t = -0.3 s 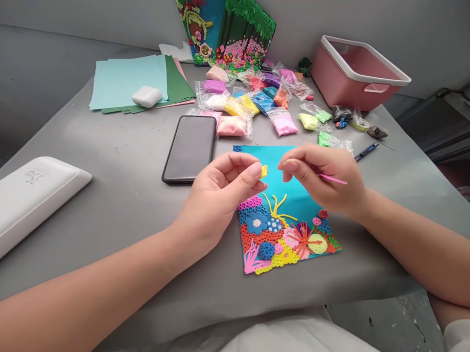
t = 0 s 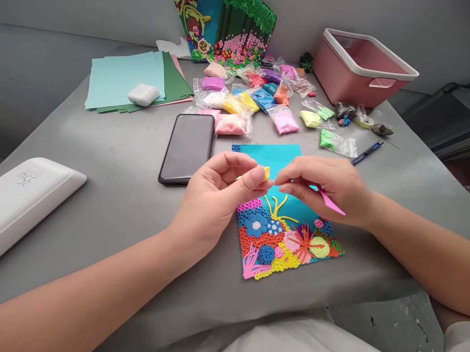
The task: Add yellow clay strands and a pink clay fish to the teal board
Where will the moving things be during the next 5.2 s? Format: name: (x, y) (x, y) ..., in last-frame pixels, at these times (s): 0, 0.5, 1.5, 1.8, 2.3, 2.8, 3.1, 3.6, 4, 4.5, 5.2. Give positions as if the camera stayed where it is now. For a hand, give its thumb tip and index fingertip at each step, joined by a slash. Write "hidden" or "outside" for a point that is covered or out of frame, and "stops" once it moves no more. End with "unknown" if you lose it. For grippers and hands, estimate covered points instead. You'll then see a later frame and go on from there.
pink sculpting tool: (323, 196) (320, 195) (303, 204) (306, 210) (320, 200) (312, 203) (344, 178) (333, 191) (333, 185) (333, 182) (317, 201)
yellow clay strand: (266, 173) (264, 168) (262, 170) hidden hidden hidden (269, 174) (270, 184) (276, 185) hidden hidden
left hand: (272, 170)/(257, 171) (273, 171)/(260, 162) (274, 174)/(257, 169) (275, 175)/(258, 170) (277, 176)/(257, 170) (278, 177)/(259, 171) (281, 186)/(262, 173) (287, 191)/(271, 176) (287, 192)/(272, 176) (280, 179)/(262, 173) (276, 175)/(260, 173)
right hand: (281, 187)/(282, 194) (279, 196)/(281, 201) (276, 208)/(268, 213) (275, 211)/(267, 214) (294, 197)/(290, 216) (279, 206)/(286, 219) (319, 159)/(292, 185) (279, 190)/(265, 187) (277, 188)/(273, 189) (283, 180)/(290, 187) (276, 211)/(273, 213)

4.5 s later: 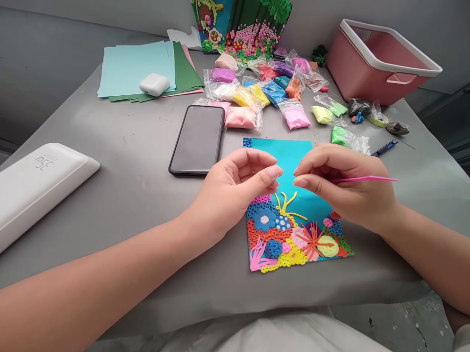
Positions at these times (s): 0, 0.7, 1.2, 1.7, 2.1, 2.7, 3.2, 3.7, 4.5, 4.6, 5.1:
pink sculpting tool: (350, 179) (330, 198) (327, 201) (323, 202) (325, 207) (331, 196) (328, 203) (361, 196) (369, 183) (372, 182) (375, 167)
yellow clay strand: hidden hidden hidden hidden hidden hidden hidden hidden hidden (273, 162) (261, 149)
left hand: (294, 173)/(274, 167) (290, 169)/(272, 167) (292, 172)/(272, 166) (292, 166)/(273, 166) (292, 167)/(273, 166) (290, 174)/(273, 166) (292, 171)/(274, 166) (293, 173)/(273, 167) (298, 174)/(281, 169) (283, 158)/(270, 160) (270, 144)/(257, 147)
right hand: (296, 175)/(302, 183) (286, 206)/(282, 208) (285, 209)/(281, 214) (286, 210)/(277, 214) (288, 207)/(282, 218) (295, 191)/(299, 214) (290, 199)/(299, 218) (351, 175)/(305, 199) (328, 159)/(321, 183) (319, 164)/(322, 183) (311, 159)/(316, 168)

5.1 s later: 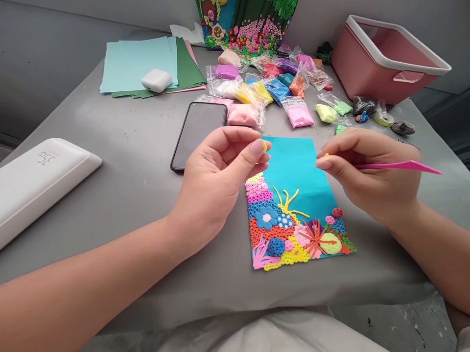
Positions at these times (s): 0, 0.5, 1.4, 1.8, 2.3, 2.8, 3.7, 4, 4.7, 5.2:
pink sculpting tool: (382, 166) (350, 180) (336, 193) (330, 201) (329, 203) (339, 190) (338, 189) (361, 182) (363, 213) (371, 183)
yellow clay strand: (265, 147) (266, 148) (269, 154) (272, 157) (273, 158) (274, 160) (277, 164) (283, 171) (297, 187) (289, 171)
left hand: (275, 141)/(260, 144) (271, 144)/(261, 145) (279, 150)/(266, 151) (285, 152)/(269, 154) (283, 153)/(269, 155) (285, 155)/(270, 157) (292, 161)/(273, 159) (307, 181)/(286, 166) (309, 196)/(293, 172) (298, 174)/(291, 169)
right hand: (316, 158)/(320, 166) (297, 177)/(296, 184) (291, 204)/(288, 207) (289, 202)/(281, 205) (290, 205)/(284, 213) (309, 179)/(306, 206) (310, 175)/(305, 207) (309, 172)/(293, 177) (299, 193)/(291, 194) (306, 177)/(302, 182)

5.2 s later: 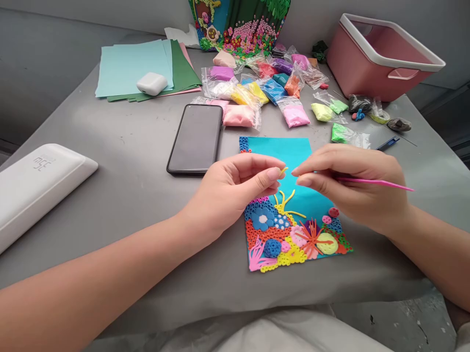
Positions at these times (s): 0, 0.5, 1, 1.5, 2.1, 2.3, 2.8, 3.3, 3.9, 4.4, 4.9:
pink sculpting tool: (363, 181) (365, 174) (374, 172) (389, 205) (408, 212) (391, 188) (363, 197) (335, 218) (336, 219) (336, 227) (336, 195)
yellow clay strand: (283, 171) (277, 165) (274, 167) (292, 187) (297, 192) (290, 185) (272, 168) stops
left hand: (292, 174)/(285, 169) (293, 177)/(283, 163) (293, 176)/(286, 166) (303, 191)/(295, 182) (310, 198)/(298, 197) (299, 179)/(296, 184) (269, 151)/(276, 165) stops
right hand: (300, 176)/(296, 181) (295, 182)/(288, 182) (299, 177)/(293, 177) (300, 188)/(295, 190) (327, 176)/(320, 186) (313, 174)/(320, 181) (297, 189)/(305, 197) (297, 207)/(282, 210) (306, 208)/(290, 212) (306, 212)/(290, 217) (307, 188)/(307, 210)

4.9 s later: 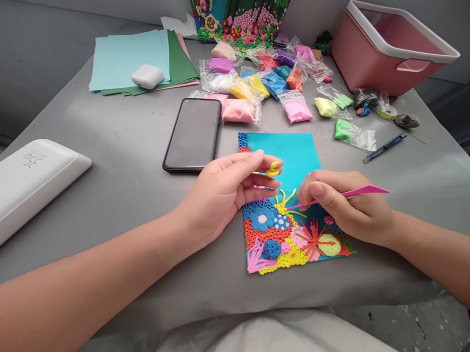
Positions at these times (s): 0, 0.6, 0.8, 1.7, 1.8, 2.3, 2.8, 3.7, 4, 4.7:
pink sculpting tool: (341, 196) (334, 199) (365, 176) (400, 203) (390, 204) (362, 207) (347, 222) (337, 221) (348, 221) (345, 208)
yellow clay strand: (274, 169) (275, 170) (278, 175) (291, 192) (287, 188) (277, 178) stops
left hand: (269, 150)/(278, 166) (272, 150)/(279, 167) (283, 153)/(284, 173) (305, 179)/(305, 191) (299, 171)/(301, 185) (280, 155)/(288, 175) (279, 154)/(286, 174) (281, 155)/(284, 174) stops
right hand: (310, 187)/(308, 211) (302, 192)/(302, 213) (346, 155)/(316, 189) (335, 175)/(330, 185) (318, 183)/(320, 188) (302, 196)/(301, 203) (295, 214)/(291, 215) (296, 207)/(286, 217) (303, 212)/(292, 218) (305, 199)/(305, 220)

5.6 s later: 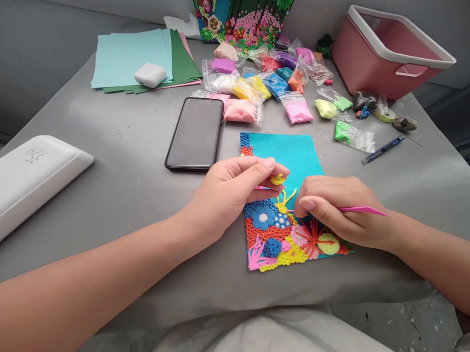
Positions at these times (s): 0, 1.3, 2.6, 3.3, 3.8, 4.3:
pink sculpting tool: (339, 210) (388, 208) (340, 215) (336, 224) (348, 205) (340, 205)
yellow clay strand: (278, 179) hidden (283, 170) stops
left hand: (285, 155)/(288, 175) (308, 198)/(292, 174) (301, 173)/(284, 167) stops
right hand: (302, 203)/(303, 221) (328, 177)/(317, 184) (290, 208)/(289, 210) (292, 210)/(278, 209) (313, 196)/(313, 215) (296, 197)/(306, 215)

